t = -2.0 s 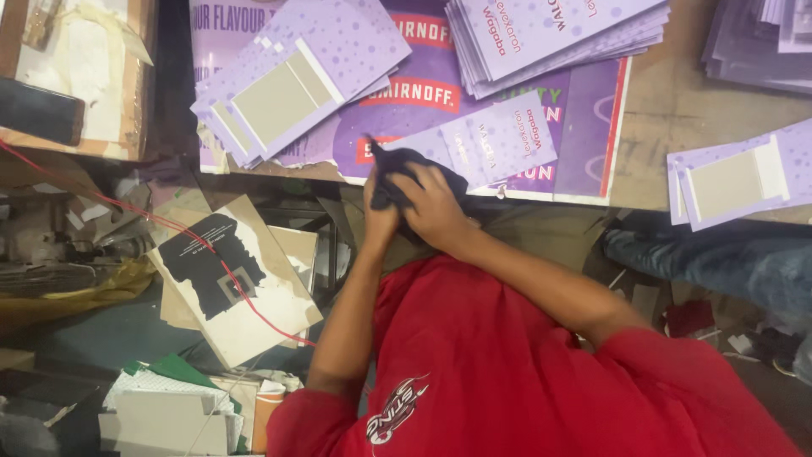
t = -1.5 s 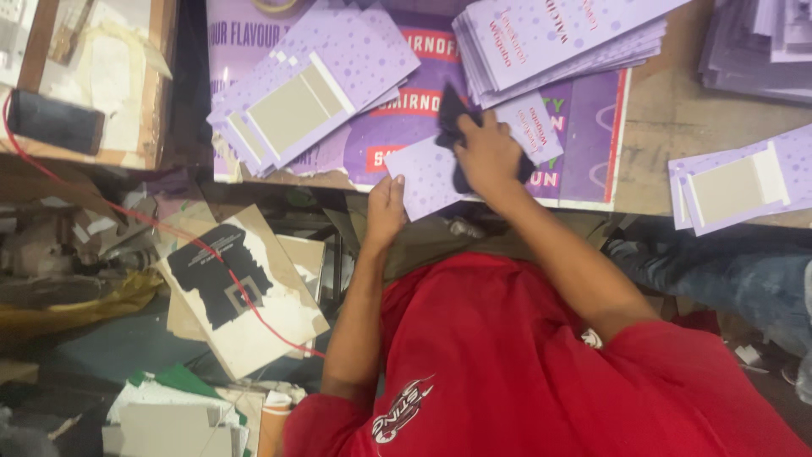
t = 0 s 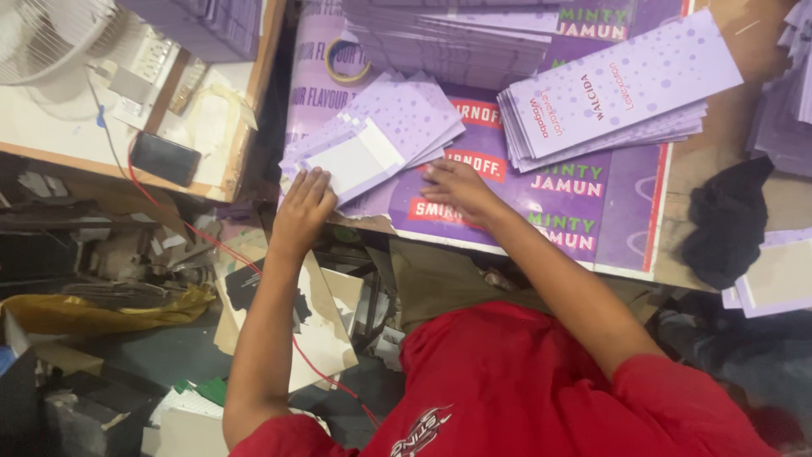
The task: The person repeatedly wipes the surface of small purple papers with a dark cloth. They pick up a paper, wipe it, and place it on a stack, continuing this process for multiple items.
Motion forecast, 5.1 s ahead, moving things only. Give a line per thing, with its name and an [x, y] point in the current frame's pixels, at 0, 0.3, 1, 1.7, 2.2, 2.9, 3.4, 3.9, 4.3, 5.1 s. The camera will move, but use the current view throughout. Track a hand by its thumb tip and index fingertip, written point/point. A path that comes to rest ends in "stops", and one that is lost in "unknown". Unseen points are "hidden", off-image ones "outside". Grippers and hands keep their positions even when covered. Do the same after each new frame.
dark cloth: [726, 222] [726, 222] [726, 222] [726, 222] [726, 222] [729, 213] [613, 262] [500, 213] [587, 218] [473, 224]
stack of purple printed papers: [609, 102] [609, 102] [637, 86] [656, 59] [663, 59] [603, 130] stops
purple dotted paper: [619, 85] [619, 85] [654, 72] [684, 38] [694, 26] [627, 148] [492, 221] [504, 225] [498, 214] [529, 233]
left hand: [326, 197]/[328, 192] [364, 188]/[361, 179] [569, 120]/[554, 117] [644, 124]/[620, 31] [644, 100]/[609, 23] [483, 168]/[493, 153] [537, 260]/[538, 262] [482, 250]/[460, 191] [471, 234]/[456, 187] [457, 260]/[463, 181]
right hand: [433, 168]/[430, 165] [633, 107]/[658, 93] [647, 102]/[642, 105] [651, 141]/[651, 137] [634, 137]/[636, 124] [715, 210]/[760, 186] [636, 234]/[641, 225] [490, 203]/[490, 191] [599, 218]/[602, 208] [455, 219]/[462, 207]

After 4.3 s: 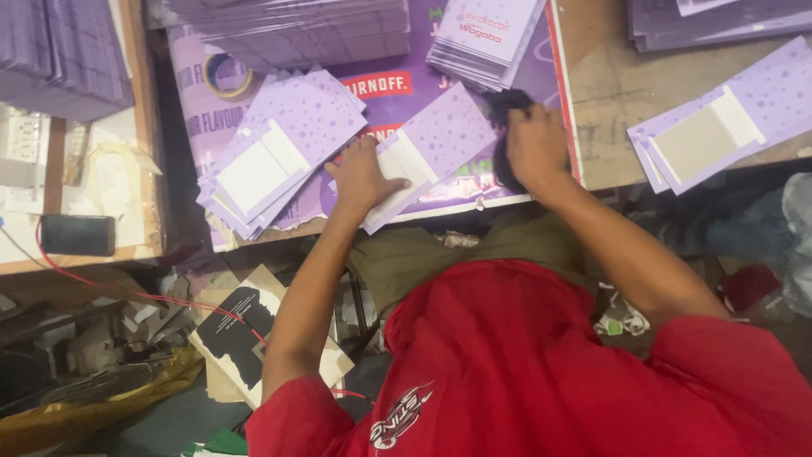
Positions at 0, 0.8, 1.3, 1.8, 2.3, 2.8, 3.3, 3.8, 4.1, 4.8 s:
dark cloth: [511, 133] [414, 181] [604, 151] [633, 135] stops
purple dotted paper: [419, 155] [458, 163] [453, 168] [445, 177] [411, 177] [413, 172] [417, 169] [417, 168] [416, 183] [413, 167]
left hand: [410, 189]/[380, 150] [410, 220]/[385, 143] [409, 224]/[392, 147] [403, 231]/[384, 152] [456, 203]/[427, 146] [430, 178]/[417, 149] [429, 177]/[414, 146] [426, 196]/[425, 174] [446, 217]/[432, 169] [447, 194]/[430, 147]
right hand: [518, 127]/[518, 117] [392, 182]/[395, 168] [595, 135]/[609, 123] [485, 162]/[514, 128] [443, 140]/[460, 112] [468, 172]/[474, 147] [467, 151]/[472, 131] [491, 132]/[490, 109] [468, 151]/[472, 119] [468, 165]/[479, 142]

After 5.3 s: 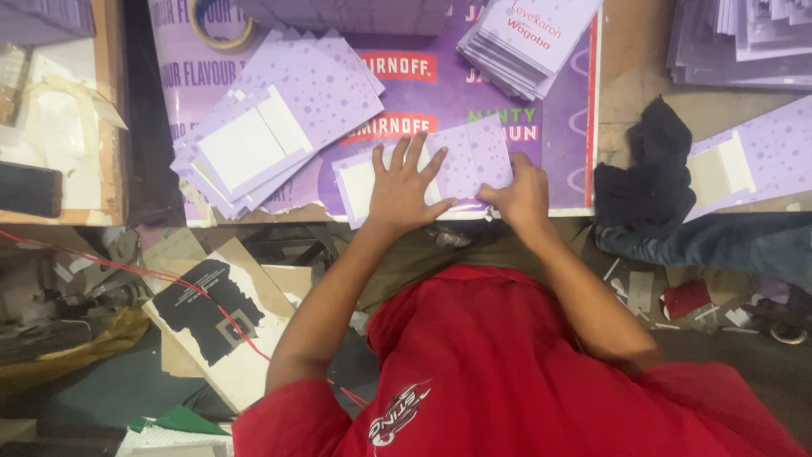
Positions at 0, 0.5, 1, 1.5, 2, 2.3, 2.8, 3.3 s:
purple dotted paper: [424, 170] [415, 167] [422, 156] [426, 164] [420, 165] [419, 165] [408, 176] [261, 116]
left hand: [453, 196]/[434, 141] [443, 189]/[424, 137] [439, 199]/[411, 134] [378, 167]/[360, 151] [364, 164]/[354, 148] [363, 166]/[354, 149] [342, 184]/[331, 159] [202, 152]/[145, 145]
right hand: [482, 183]/[504, 154] [456, 159]/[459, 138] [433, 153]/[434, 131] [436, 133]/[440, 128] [438, 182]/[436, 147] [430, 152]/[438, 132] [455, 177]/[490, 114] [334, 102]/[337, 53]

